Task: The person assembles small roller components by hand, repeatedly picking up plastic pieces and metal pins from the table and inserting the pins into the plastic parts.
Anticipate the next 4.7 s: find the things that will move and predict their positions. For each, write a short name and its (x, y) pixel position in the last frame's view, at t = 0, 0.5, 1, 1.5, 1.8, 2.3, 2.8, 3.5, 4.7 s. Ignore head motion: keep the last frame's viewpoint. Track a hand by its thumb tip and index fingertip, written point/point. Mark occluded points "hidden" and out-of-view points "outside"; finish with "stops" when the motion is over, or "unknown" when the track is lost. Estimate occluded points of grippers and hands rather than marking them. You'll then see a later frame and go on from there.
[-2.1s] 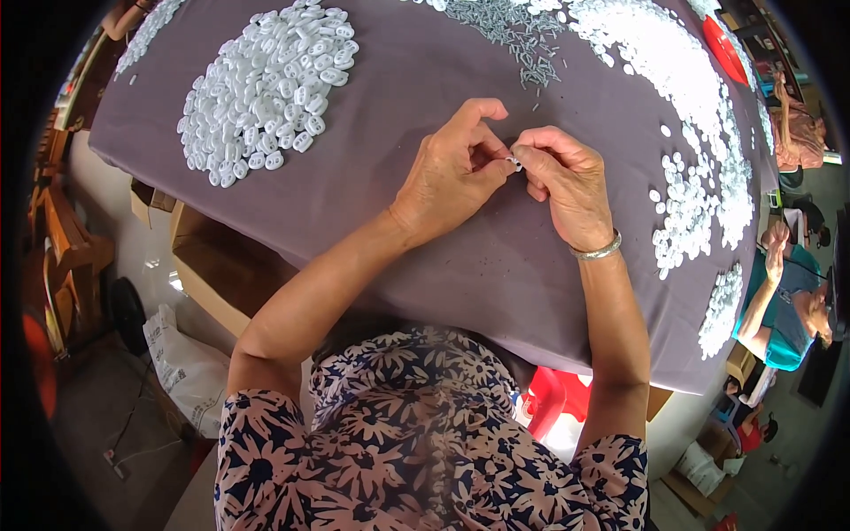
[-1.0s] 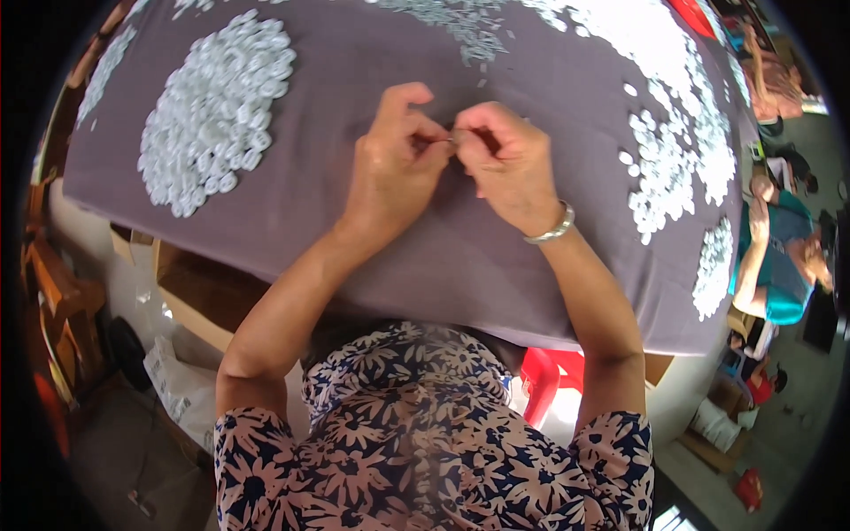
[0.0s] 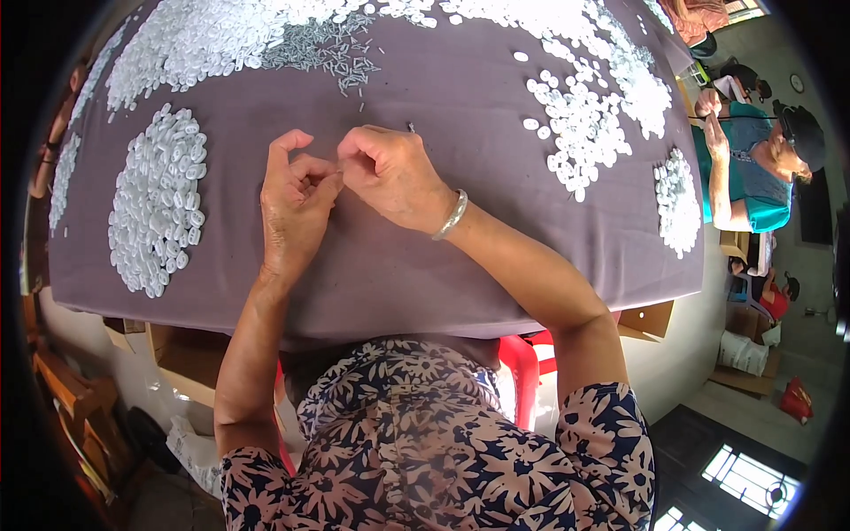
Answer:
white oval plastic roller housing: (531, 123) (531, 123) (501, 121) (470, 120) (474, 120) (352, 145) (354, 154) (356, 168) (369, 187)
left hand: (337, 174)/(311, 139) (348, 173)/(324, 143) (353, 171)/(330, 140) (354, 171)/(331, 140) (355, 172)/(332, 139) (355, 178)/(332, 137) (355, 180)/(332, 132) (353, 181)/(332, 135) (358, 184)/(358, 140)
right hand: (349, 163)/(352, 159) (539, 116)/(533, 106) (531, 118)/(536, 113) (476, 117)/(477, 111) (477, 119)/(477, 115) (359, 138)/(353, 135) (362, 148)/(356, 146) (371, 183)/(356, 165) (365, 197)/(377, 178)

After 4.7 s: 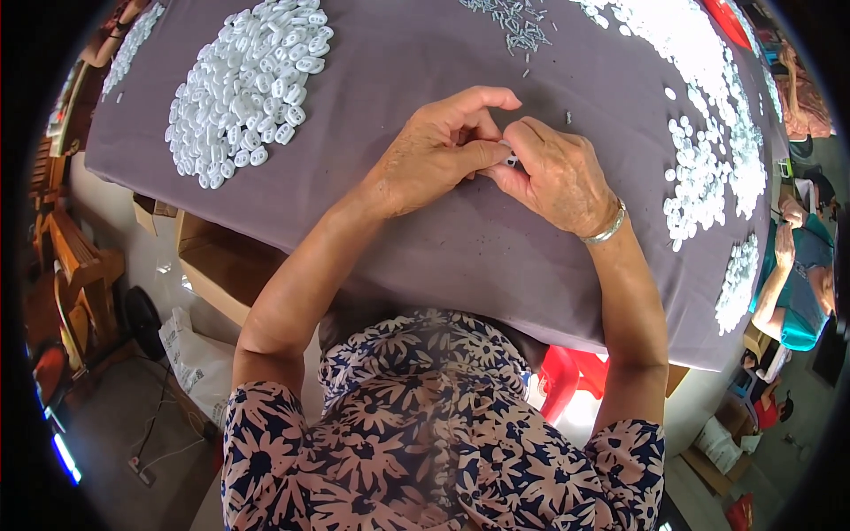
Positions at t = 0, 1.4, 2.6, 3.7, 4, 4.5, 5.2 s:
small white plastic roller insert: hidden hidden hidden (480, 145) (479, 135) (466, 122) (483, 122)
left hand: (503, 150)/(517, 106) (238, 78)/(239, 62) (454, 99)/(429, 142) (466, 134)/(469, 107) (480, 143)/(478, 116) (459, 132)/(463, 115) (476, 128)/(485, 116)
right hand: (496, 164)/(520, 151) (479, 157)/(506, 161) (675, 175)/(682, 170) (493, 127)/(491, 113) (489, 130)/(492, 121) (485, 124)/(478, 121) (497, 132)/(493, 131)

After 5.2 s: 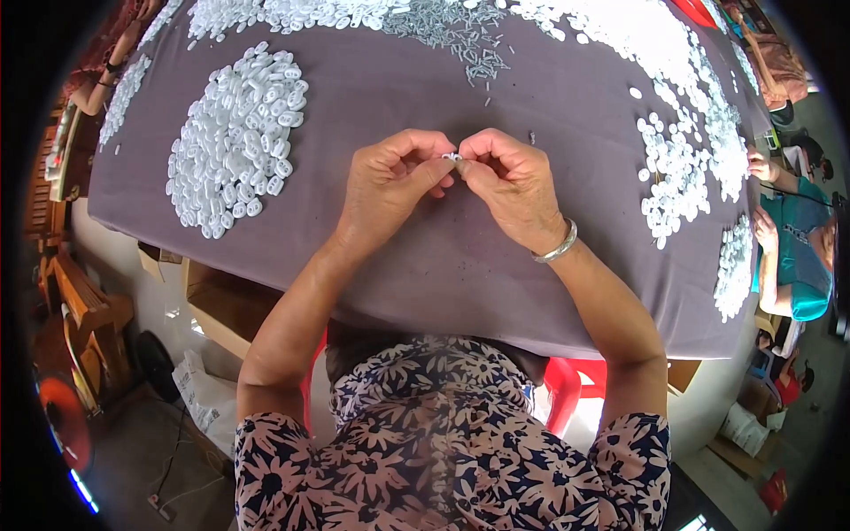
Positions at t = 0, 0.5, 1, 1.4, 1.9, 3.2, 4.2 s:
small white plastic roller insert: (452, 157) (445, 158) (453, 154) (455, 157) (450, 151) (440, 149) (432, 147)
thin gray metal pin: (487, 101) (487, 101) (482, 100) (473, 111) (459, 128) (438, 143) (435, 132)
left hand: (445, 163)/(452, 151) (442, 161)/(448, 147) (448, 156)/(438, 123) (453, 157)/(442, 124) (448, 155)/(435, 120) (441, 153)/(426, 113) (431, 149)/(411, 117)
right hand: (465, 164)/(461, 164) (480, 146)/(478, 144) (486, 98)/(507, 103) (495, 101)/(507, 103) (469, 129)/(468, 130) (449, 136)/(444, 139) (636, 144)/(635, 141)

